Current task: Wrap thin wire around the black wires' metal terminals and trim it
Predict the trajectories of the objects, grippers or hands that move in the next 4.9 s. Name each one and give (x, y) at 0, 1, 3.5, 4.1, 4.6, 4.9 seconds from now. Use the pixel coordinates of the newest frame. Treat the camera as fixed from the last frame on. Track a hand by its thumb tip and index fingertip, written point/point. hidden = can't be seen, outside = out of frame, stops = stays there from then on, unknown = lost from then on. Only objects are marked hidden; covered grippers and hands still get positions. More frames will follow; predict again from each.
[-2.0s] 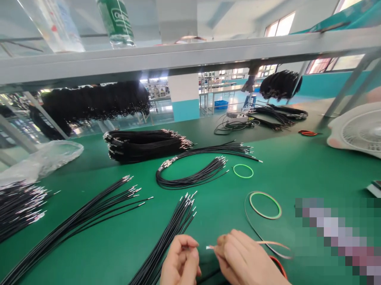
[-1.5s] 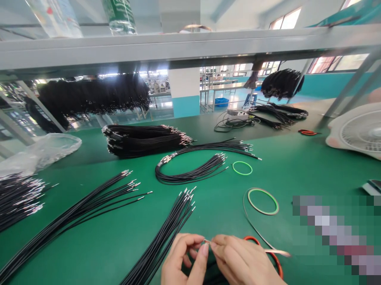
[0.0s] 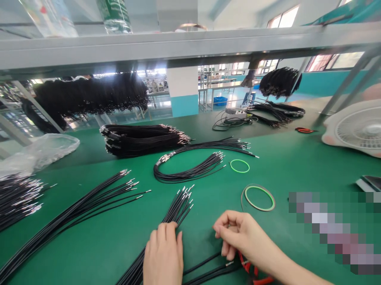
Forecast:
black wire with metal terminal: hidden (197, 230) (184, 253) (185, 255) stops
black wire with metal terminal: hidden (185, 230) (159, 246) stops
left hand: (178, 231)/(180, 228) (190, 232)/(192, 239) unknown
right hand: (210, 222)/(216, 231) (199, 228)/(203, 233) (197, 232)/(200, 241) (198, 241)/(204, 246) stops

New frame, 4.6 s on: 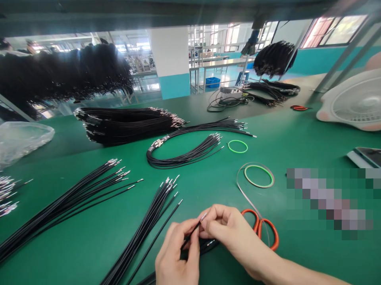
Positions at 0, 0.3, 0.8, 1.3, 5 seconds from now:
roll of thin copper strip: (259, 176) (259, 176) (259, 176) (259, 176) (242, 149)
right hand: (203, 224)/(207, 227) (201, 224)/(207, 228) (201, 224)/(206, 227) (195, 219)/(200, 224) (230, 166)/(236, 177)

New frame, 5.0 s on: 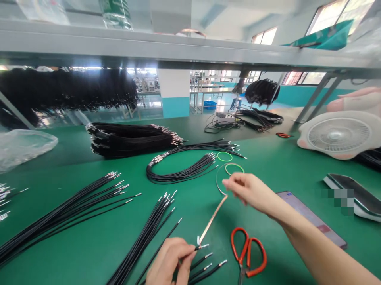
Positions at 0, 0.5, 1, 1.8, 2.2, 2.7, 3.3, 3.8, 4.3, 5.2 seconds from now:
black wire with metal terminal: hidden hidden (178, 260) (175, 251) (174, 253) stops
right hand: (224, 184)/(230, 195) (203, 224)/(209, 251) (201, 216)/(195, 220) (195, 230)/(197, 246) (194, 239)/(197, 256) (196, 236)/(196, 253) (195, 239)/(198, 254) stops

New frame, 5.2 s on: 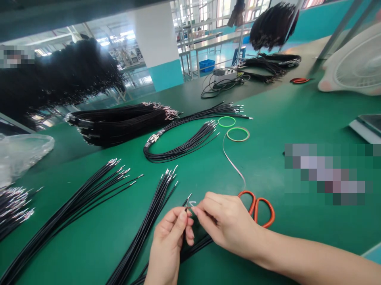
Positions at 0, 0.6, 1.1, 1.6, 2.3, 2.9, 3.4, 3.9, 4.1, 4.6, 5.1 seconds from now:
orange-handled scissors: (255, 212) (255, 212) (255, 212) (255, 212) (255, 212) (260, 222) (259, 229) (247, 225) (245, 226) (241, 218) (237, 216)
black wire with metal terminal: (179, 223) (178, 225) (179, 233) (185, 230) (189, 239) (195, 239) (198, 238) stops
left hand: (187, 207)/(191, 212) (188, 210)/(192, 216) (196, 216)/(199, 216) (201, 222)/(209, 218) (207, 224)/(217, 221) (217, 221)/(216, 220) (217, 225)/(218, 221) (218, 228)/(219, 225) (218, 227)/(219, 226) (217, 227)/(216, 227) (217, 223)/(215, 227)
right hand: (197, 208)/(203, 221) (195, 207)/(198, 217) (203, 196)/(197, 194) (213, 206)/(223, 223) (204, 210)/(214, 219) (270, 212)/(254, 220) (257, 241)/(244, 223) (239, 239)/(242, 217) (238, 241)/(240, 218) (231, 217)/(233, 211) (221, 225)/(219, 217)

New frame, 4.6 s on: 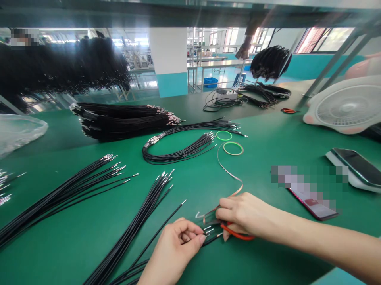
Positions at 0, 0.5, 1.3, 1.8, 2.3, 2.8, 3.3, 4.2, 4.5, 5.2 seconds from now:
orange-handled scissors: (230, 228) (226, 224) (227, 213) stops
black wire with metal terminal: (160, 229) (160, 229) (172, 216) (170, 224) (173, 227) stops
left hand: (205, 235)/(205, 235) (206, 231)/(203, 235) (180, 214)/(182, 213) (184, 213)/(182, 211) (185, 212)/(182, 208) (183, 210)/(178, 210) (183, 215)/(183, 212) (182, 215)/(179, 214) (182, 215)/(179, 215) (183, 217)/(183, 215)
right hand: (220, 226)/(222, 221) (210, 233)/(208, 225) (201, 200)/(196, 205) (189, 205)/(194, 201) (185, 209)/(197, 207) (185, 209)/(197, 208) (186, 209)/(197, 208) (189, 212)/(194, 196) (189, 209)/(195, 196) (188, 209)/(194, 196)

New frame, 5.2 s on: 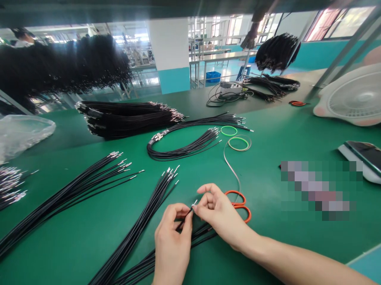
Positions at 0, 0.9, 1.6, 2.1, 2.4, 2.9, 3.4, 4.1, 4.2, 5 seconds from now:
left hand: (189, 211)/(189, 210) (191, 210)/(194, 208) (190, 211)/(192, 209) (190, 209)/(192, 204) (188, 208)/(188, 202) (190, 205)/(189, 202) (190, 201)/(191, 206) (187, 203)/(186, 202) (187, 203)/(186, 203) (190, 203)/(190, 208)
right hand: (193, 203)/(199, 191) (195, 206)/(198, 192) (196, 205)/(198, 191) (193, 204)/(196, 193) (194, 204)/(196, 194) (194, 204)/(192, 194) (193, 206)/(189, 193) (190, 208)/(194, 217) (190, 208)/(196, 219) (192, 205)/(197, 216)

